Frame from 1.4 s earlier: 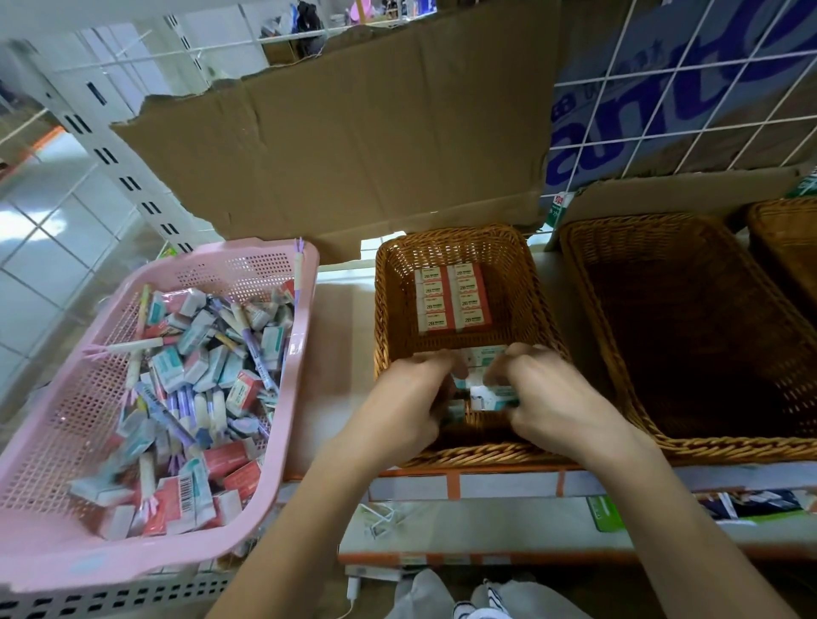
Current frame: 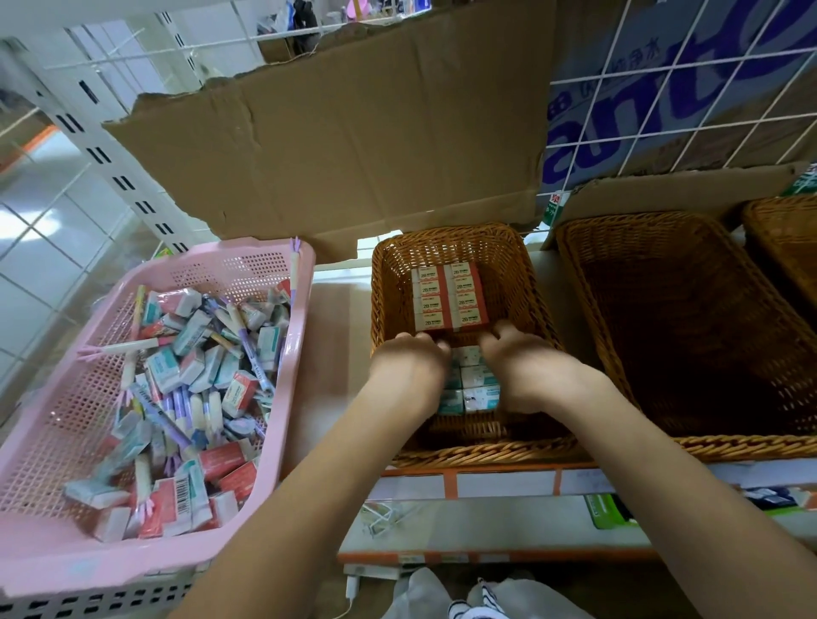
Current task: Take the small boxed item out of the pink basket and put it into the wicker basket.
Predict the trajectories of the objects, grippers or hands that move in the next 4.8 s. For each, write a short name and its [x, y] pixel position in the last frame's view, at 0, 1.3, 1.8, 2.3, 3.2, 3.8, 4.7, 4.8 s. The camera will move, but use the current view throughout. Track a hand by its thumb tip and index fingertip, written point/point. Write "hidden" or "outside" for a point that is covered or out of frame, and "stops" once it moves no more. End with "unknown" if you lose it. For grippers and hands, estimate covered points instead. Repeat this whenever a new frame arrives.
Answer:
teal and white boxed eraser: [131, 442] [131, 442] [131, 442] [131, 442] [121, 418] [115, 404] [425, 358] [432, 376]
teal and white boxed eraser: [209, 368] [209, 368] [209, 368] [209, 368] [207, 358] [206, 352] [475, 352] [489, 361]
left hand: [425, 377]/[437, 338] [428, 377]/[437, 340] [430, 379]/[438, 340] [435, 388]/[444, 333] [97, 467]/[90, 449] [106, 404]/[108, 402] [421, 371]/[429, 332] [431, 387]/[441, 350]
right hand: [492, 392]/[473, 341] [490, 389]/[475, 334] [489, 390]/[474, 338] [491, 392]/[475, 332] [195, 390]/[201, 364] [227, 350]/[196, 326] [479, 325]/[463, 314] [480, 359]/[469, 337]

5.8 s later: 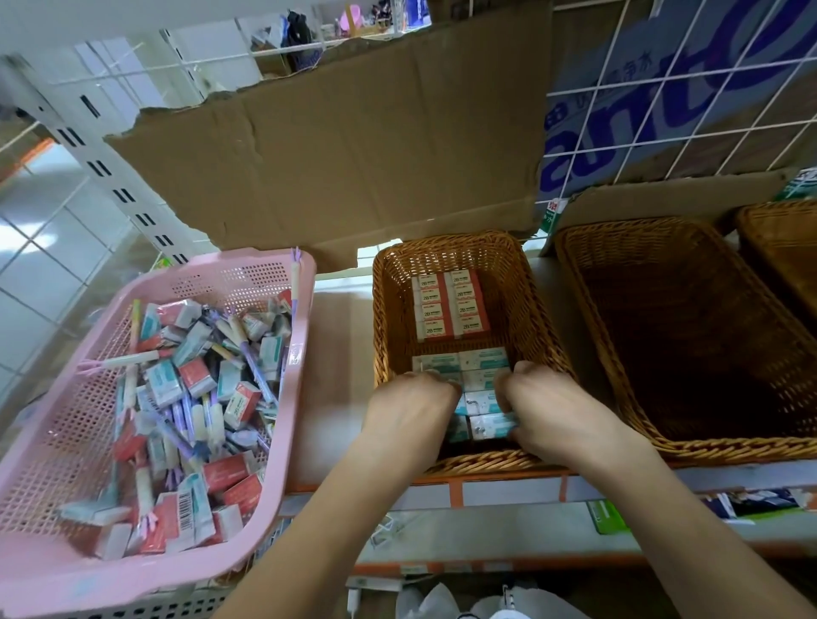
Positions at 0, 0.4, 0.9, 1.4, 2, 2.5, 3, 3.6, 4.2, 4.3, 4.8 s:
red and white boxed eraser: [227, 472] [227, 472] [227, 472] [227, 472] hidden hidden [225, 362] [410, 296] [426, 272] stops
red and white boxed eraser: [241, 405] [241, 405] [241, 405] [241, 405] hidden hidden [292, 342] [457, 291] [461, 267] stops
left hand: [435, 407]/[448, 392] [436, 414]/[453, 399] [437, 430]/[449, 348] [439, 419]/[448, 356] [317, 367]/[314, 333] [229, 476]/[223, 448] [205, 362]/[224, 345] [420, 300]/[398, 295] [408, 266]/[415, 260] stops
right hand: [507, 412]/[492, 387] [500, 411]/[486, 384] [485, 394]/[464, 335] [494, 425]/[464, 356] [339, 359]/[332, 341] [254, 380]/[236, 377] [286, 358]/[275, 329] [451, 301]/[455, 273] [456, 258]/[459, 266] [458, 257]/[461, 269] [454, 262]/[453, 264]

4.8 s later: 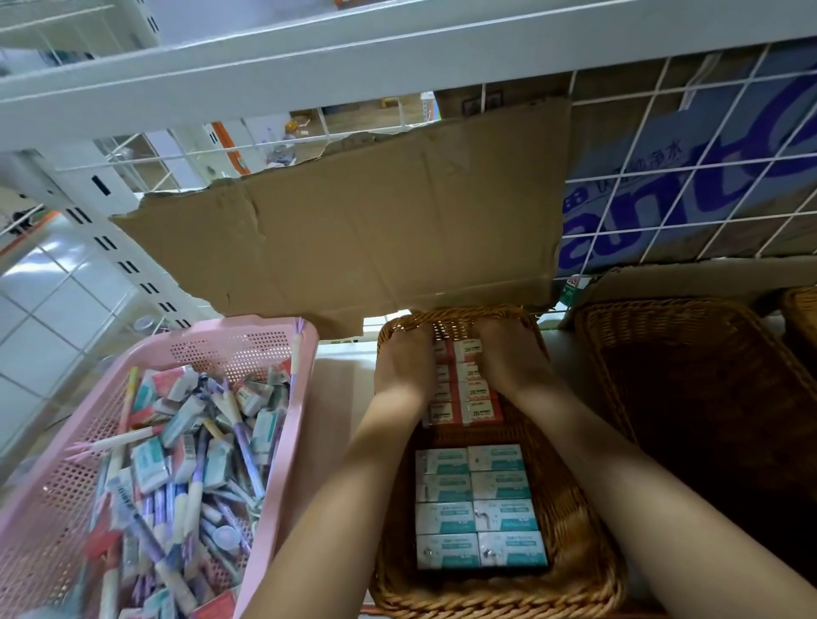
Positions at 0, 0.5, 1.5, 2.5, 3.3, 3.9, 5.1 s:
red and white boxed eraser: hidden hidden hidden [310, 401] [428, 370] [437, 374] [443, 367]
red and white boxed eraser: hidden hidden hidden [363, 400] [478, 376] [472, 376] [471, 366]
left hand: [414, 338]/[427, 331] [412, 340]/[429, 333] outside [321, 417]/[317, 379] [420, 380]/[426, 362] [418, 371]/[423, 359] [417, 368]/[421, 349]
right hand: [464, 338]/[463, 339] [463, 338]/[465, 340] [180, 606]/[199, 595] [359, 405]/[348, 383] [468, 383]/[465, 342] [474, 382]/[474, 361] [471, 353]/[475, 333]

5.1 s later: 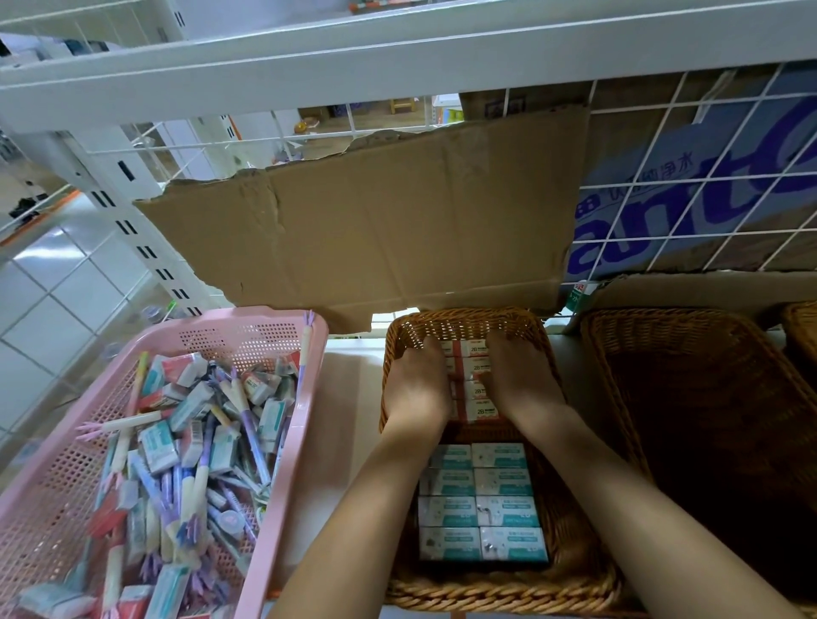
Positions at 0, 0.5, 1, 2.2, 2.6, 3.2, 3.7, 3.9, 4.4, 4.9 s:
red and white boxed eraser: hidden hidden hidden [93, 540] [274, 422] [434, 382] [446, 383] stops
red and white boxed eraser: hidden hidden hidden [178, 517] [347, 403] [508, 372] [485, 373] [482, 380] [480, 384] [478, 386]
left hand: [425, 364]/[429, 346] [423, 365]/[427, 349] [273, 459]/[279, 425] [114, 539]/[119, 507] [299, 429]/[279, 403] [427, 387]/[433, 360] [425, 380]/[431, 360] [427, 377]/[432, 353] [430, 382]/[434, 354] [424, 380]/[426, 362]
right hand: [479, 352]/[483, 334] [479, 355]/[482, 339] [287, 432]/[273, 416] [178, 519]/[169, 506] [350, 423]/[339, 383] [500, 359]/[485, 344] [499, 382]/[493, 349] [486, 378]/[477, 356] [489, 381]/[496, 344] [481, 370]/[483, 351]

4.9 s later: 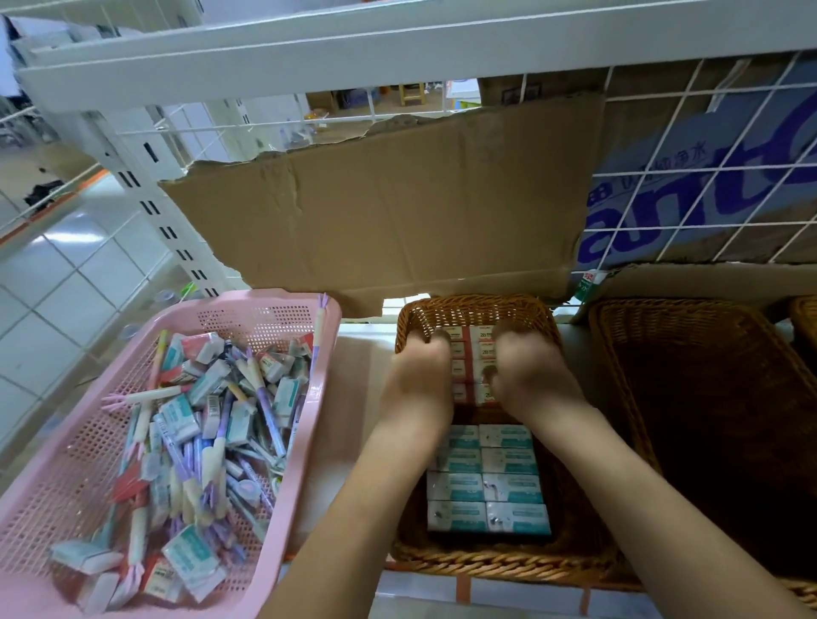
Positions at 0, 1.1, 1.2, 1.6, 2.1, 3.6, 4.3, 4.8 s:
red and white boxed eraser: hidden hidden hidden [138, 458] [349, 378] [461, 389] hidden hidden
red and white boxed eraser: [129, 486] [121, 479] [130, 473] [205, 431] [414, 371] [490, 387] hidden hidden
teal and white boxed eraser: [193, 559] [193, 559] [193, 559] [193, 559] [193, 559] [193, 559] [193, 559] [155, 537]
left hand: [434, 362]/[436, 345] [119, 563]/[115, 543] [134, 574]/[115, 528] [152, 479]/[144, 448] [360, 393]/[368, 365] [443, 373]/[448, 353] [382, 388]/[383, 359] [206, 553]/[160, 570]
right hand: [490, 353]/[492, 336] [148, 462]/[131, 464] [159, 461]/[142, 460] [208, 405]/[181, 423] [428, 349]/[404, 359] [503, 370]/[507, 342] [401, 390]/[394, 362] [239, 450]/[220, 453]

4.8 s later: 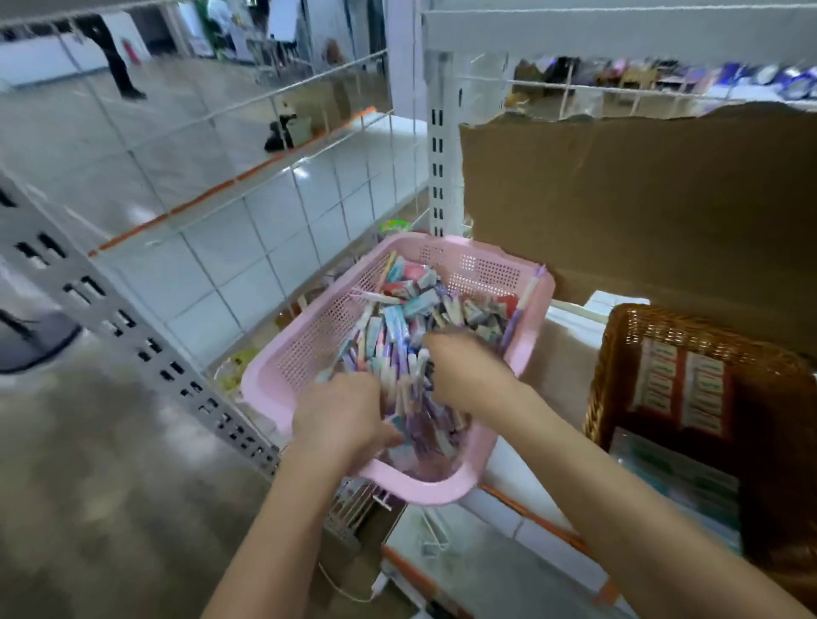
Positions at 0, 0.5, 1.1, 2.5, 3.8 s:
teal and white boxed eraser: [383, 404] [369, 367] [386, 347] [659, 453] [661, 451]
teal and white boxed eraser: hidden [386, 324] [450, 334] [703, 470] [702, 470]
left hand: [406, 430]/[373, 424] [365, 342]/[376, 333] [400, 349]/[393, 313] [641, 433]/[642, 416] [653, 436]/[672, 406]
right hand: [446, 365]/[431, 361] [442, 362]/[429, 333] [458, 327]/[444, 319] [723, 466]/[715, 452] [716, 466]/[708, 434]

